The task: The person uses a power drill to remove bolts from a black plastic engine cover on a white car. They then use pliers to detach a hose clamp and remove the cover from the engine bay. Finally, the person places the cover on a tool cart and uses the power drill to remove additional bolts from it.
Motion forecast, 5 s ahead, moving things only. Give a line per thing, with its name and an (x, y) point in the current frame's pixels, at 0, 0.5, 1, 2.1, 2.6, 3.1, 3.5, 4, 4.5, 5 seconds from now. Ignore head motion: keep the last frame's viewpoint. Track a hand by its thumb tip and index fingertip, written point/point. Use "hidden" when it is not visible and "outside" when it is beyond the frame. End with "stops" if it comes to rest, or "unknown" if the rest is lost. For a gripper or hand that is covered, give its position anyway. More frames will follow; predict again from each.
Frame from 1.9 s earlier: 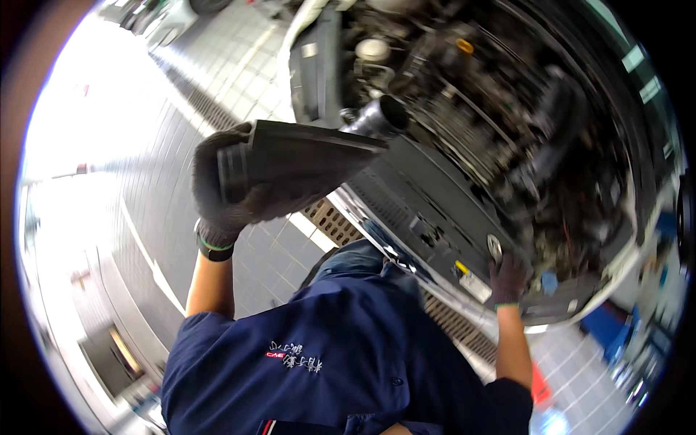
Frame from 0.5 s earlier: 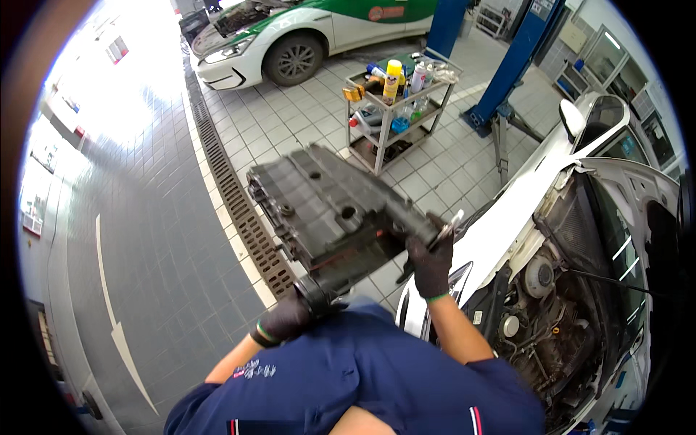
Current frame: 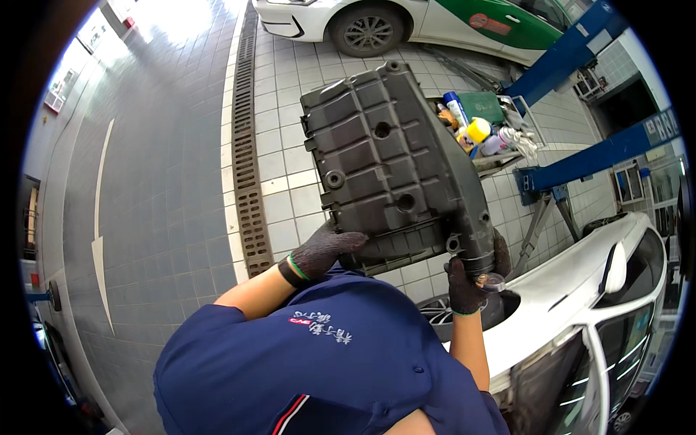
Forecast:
black plastic engine cover (air filter housing): (391, 169) (418, 99) (351, 145) (421, 175) (477, 108) (544, 105) (538, 109) (535, 110) (533, 86) (533, 86)
green-handled pliers: (489, 282) (540, 182) (508, 132) (516, 121) (516, 121) (516, 121) (516, 121) (516, 121) hidden hidden
white-grey rag: (520, 141) (520, 141) (520, 141) (517, 136) (532, 114) hidden hidden hidden hidden hidden
yellow cordless power drill: (447, 116) (447, 116) (447, 116) (447, 116) (447, 116) (447, 116) (447, 116) (447, 116) (425, 125) (414, 109)
left hand: (361, 234)/(364, 226) (431, 130)/(425, 123) (462, 141)/(447, 140) (537, 169)/(517, 165) (545, 122)/(530, 119) (535, 130)/(523, 133) (533, 130)/(519, 131) (475, 98)/(457, 97) (432, 130)/(424, 124) (420, 114)/(411, 114)
right hand: (452, 256)/(492, 235) (534, 176)/(535, 177) (506, 135)/(504, 134) (524, 124)/(520, 122) (539, 105)/(531, 105) (548, 135)/(542, 134) (536, 143)/(530, 147) (540, 140)/(536, 139) (560, 140)/(560, 137) (522, 100)/(519, 94)

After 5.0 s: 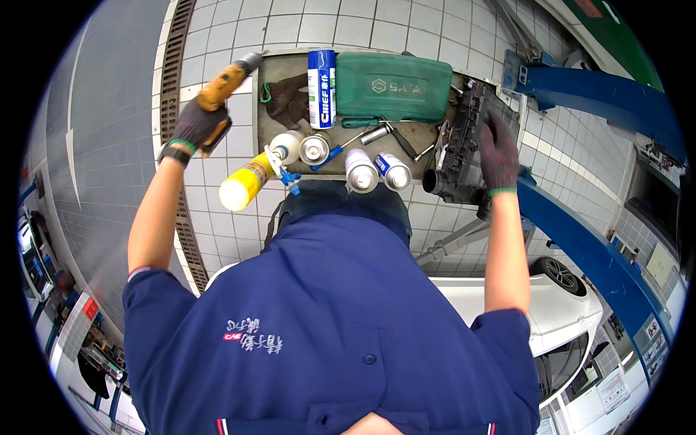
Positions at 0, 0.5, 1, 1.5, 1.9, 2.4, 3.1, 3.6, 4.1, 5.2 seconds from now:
yellow cordless power drill: (217, 100) (118, 230) (127, 264) (133, 275) (136, 276) (137, 275) (160, 262) (242, 196) (262, 197) (415, 253)
green socket set case: (393, 88) (382, 90) (385, 105) stops
small metal socket bit: hidden hidden hidden hidden hidden (430, 106) (437, 129) (452, 189) (465, 203) (503, 70)
left hand: (222, 109)/(219, 103) (125, 230)/(122, 213) (125, 283)/(113, 257) (130, 285)/(124, 268) (130, 300)/(125, 284) (125, 285)/(123, 274) (163, 284)/(165, 252) (267, 223)/(252, 189) (277, 222)/(263, 173) (421, 270)/(415, 231)
right hand: (478, 124)/(488, 106) (415, 86)/(428, 67) (437, 129)/(439, 123) (442, 102)/(429, 83) (445, 100)/(431, 90) (432, 113)/(431, 106) (411, 96)/(412, 88) (445, 196)/(445, 136) (455, 216)/(469, 152) (451, 272)/(515, 214)

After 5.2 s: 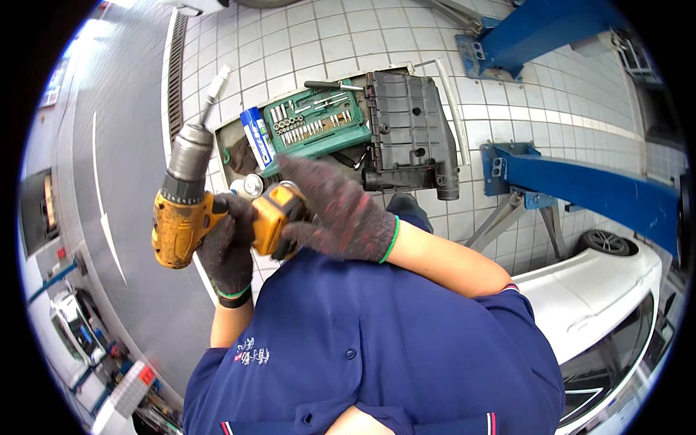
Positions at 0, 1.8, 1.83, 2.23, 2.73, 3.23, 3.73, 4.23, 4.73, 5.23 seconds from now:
yellow cordless power drill: (212, 207) (473, 179) (472, 179) (471, 169) (472, 173) (474, 172) (481, 170) (468, 135) stops
small metal socket bit: (219, 83) (419, 155) (419, 155) (420, 152) (419, 153) (421, 159) (418, 150) (417, 111) stops
left hand: (233, 222)/(237, 200) (430, 167)/(436, 164) (431, 167)/(436, 163) (410, 172)/(405, 163) (394, 169)/(363, 160) stops
right hand: (288, 229)/(287, 154) (464, 190)/(460, 176) (464, 188)/(460, 175) (461, 178)/(461, 174) (462, 182)/(462, 174) (463, 183)/(463, 177) (472, 179)/(471, 165) (459, 139)/(459, 140) stops

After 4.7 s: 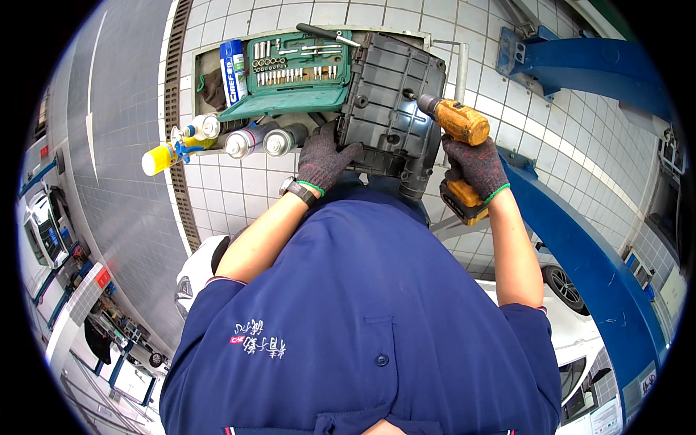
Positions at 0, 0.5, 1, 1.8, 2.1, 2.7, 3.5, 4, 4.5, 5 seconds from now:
yellow cordless power drill: (461, 144) (460, 145) (459, 139) (469, 117) (472, 119) (473, 118) (451, 137) (443, 180) (476, 192) (468, 208)
small metal socket bit: (410, 95) (411, 94) (410, 94) (409, 93) (408, 93) (391, 96) (366, 101) (375, 136) (435, 136) (430, 154)
right hand: (444, 145)/(446, 143) (445, 145)/(446, 142) (447, 142)/(448, 146) (459, 126)/(463, 121) (463, 127)/(466, 124) (458, 126)/(463, 120) (430, 147)/(435, 128) (428, 194)/(431, 175) (462, 200)/(468, 183) (457, 216)/(461, 201)

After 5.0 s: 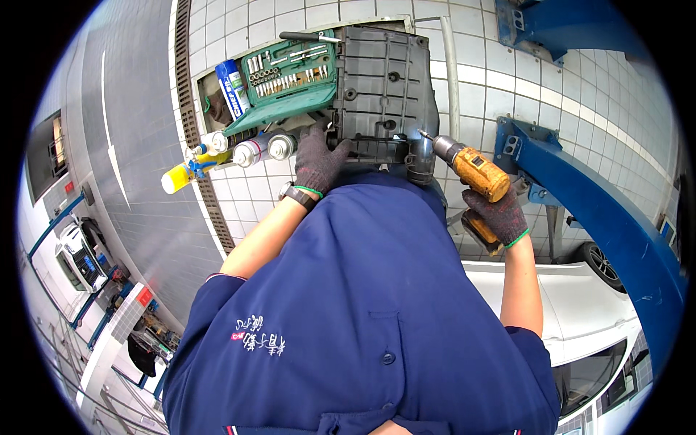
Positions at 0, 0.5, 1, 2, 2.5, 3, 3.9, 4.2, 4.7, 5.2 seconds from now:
black plastic engine cover (air filter housing): (384, 96) (384, 93) (382, 89) (362, 75) (362, 75) (383, 90) (398, 85) (391, 86) stops
yellow cordless power drill: (478, 185) (464, 186) (436, 175) (276, 80) (290, 85) (277, 84) (277, 84) (277, 84) (295, 76) (232, 104)
small metal socket bit: (423, 134) (406, 138) (379, 125) (228, 58) (245, 55) (240, 55) (240, 55) (240, 55) (226, 57) (208, 60)
left hand: (347, 142)/(322, 122) (345, 146)/(327, 128) (348, 152)/(338, 134) (251, 85)/(254, 84) (261, 96)/(257, 97) (317, 116)/(314, 102) (367, 133)/(355, 125) (339, 125)/(326, 119) (276, 87)/(274, 78) (261, 120)/(257, 115)
right hand: (464, 194)/(469, 178) (454, 199)/(458, 180) (430, 195)/(435, 169) (260, 88)/(258, 80) (376, 90)/(376, 75) (398, 134)/(404, 129) (403, 140)/(407, 127) (412, 137)/(415, 125) (402, 143)/(404, 127) (297, 152)/(283, 94)

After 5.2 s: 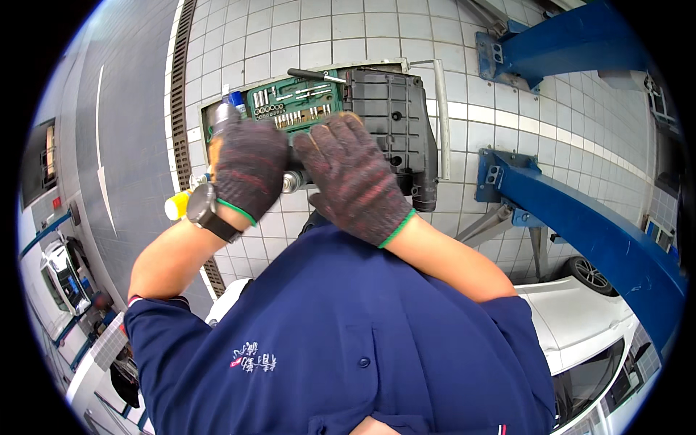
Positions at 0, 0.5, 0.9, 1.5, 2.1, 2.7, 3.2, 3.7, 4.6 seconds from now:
yellow cordless power drill: (256, 136) (480, 204) (451, 228) (445, 211) (452, 188) (455, 187) (461, 184) (456, 154) (456, 151)
small metal socket bit: (225, 90) (418, 125) (407, 167) (393, 164) hidden hidden (390, 152) (389, 119) (389, 118)
left hand: (279, 154)/(275, 148) (427, 215)/(430, 198) (432, 173)/(439, 181) (418, 167)/(426, 173) (409, 159)/(437, 171) (411, 158)/(440, 168) (423, 156)/(444, 156) (429, 132)/(441, 128) (420, 126)/(436, 123)
right hand: (317, 184)/(311, 130) (458, 230)/(464, 208) (440, 244)/(444, 225) (434, 221)/(437, 210) (441, 203)/(443, 183) (445, 199)/(443, 183) (451, 196)/(449, 174) (446, 166)/(445, 153) (447, 164)/(446, 152)

